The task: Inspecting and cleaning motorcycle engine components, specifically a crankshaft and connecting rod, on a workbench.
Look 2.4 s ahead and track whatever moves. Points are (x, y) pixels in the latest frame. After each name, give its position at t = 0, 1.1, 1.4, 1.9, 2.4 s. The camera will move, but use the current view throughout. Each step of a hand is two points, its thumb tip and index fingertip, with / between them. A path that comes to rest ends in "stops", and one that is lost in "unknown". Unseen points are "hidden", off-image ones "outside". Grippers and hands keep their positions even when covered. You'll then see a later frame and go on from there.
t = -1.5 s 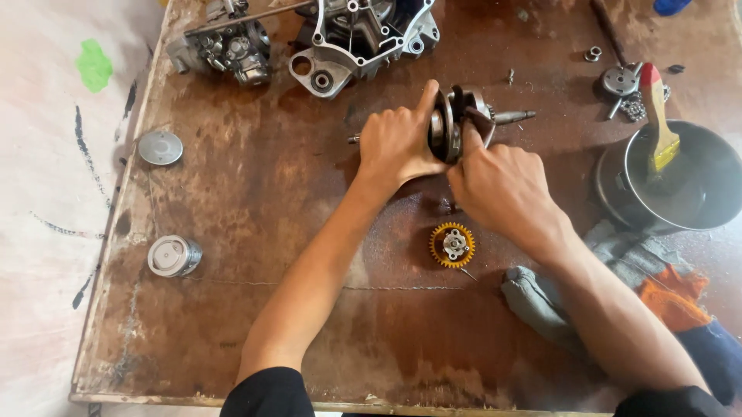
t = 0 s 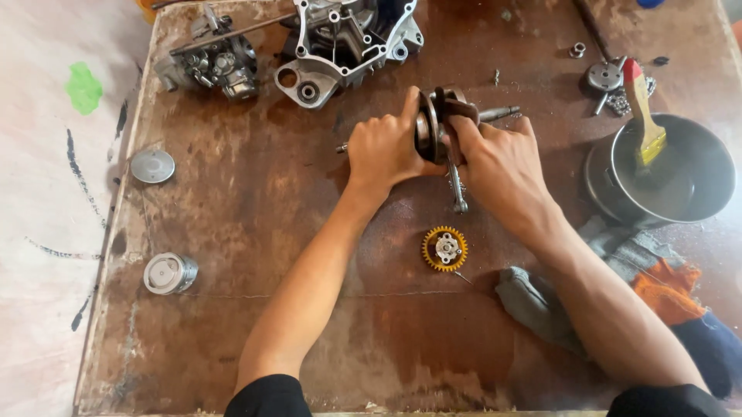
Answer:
metal crankshaft with connecting rod: (439, 125) (435, 126) (438, 131) (430, 124) (484, 78)
dark brown piece of sandpaper: (461, 114) (459, 114) (460, 118) (482, 105) (548, 67)
left hand: (450, 171)/(409, 90) (451, 170)/(410, 89) (446, 175)/(414, 94) (452, 154)/(392, 109) (498, 109)/(431, 80)
right hand: (455, 146)/(459, 128) (448, 151)/(455, 123) (450, 159)/(454, 129) (462, 135)/(473, 120) (514, 99)/(525, 65)

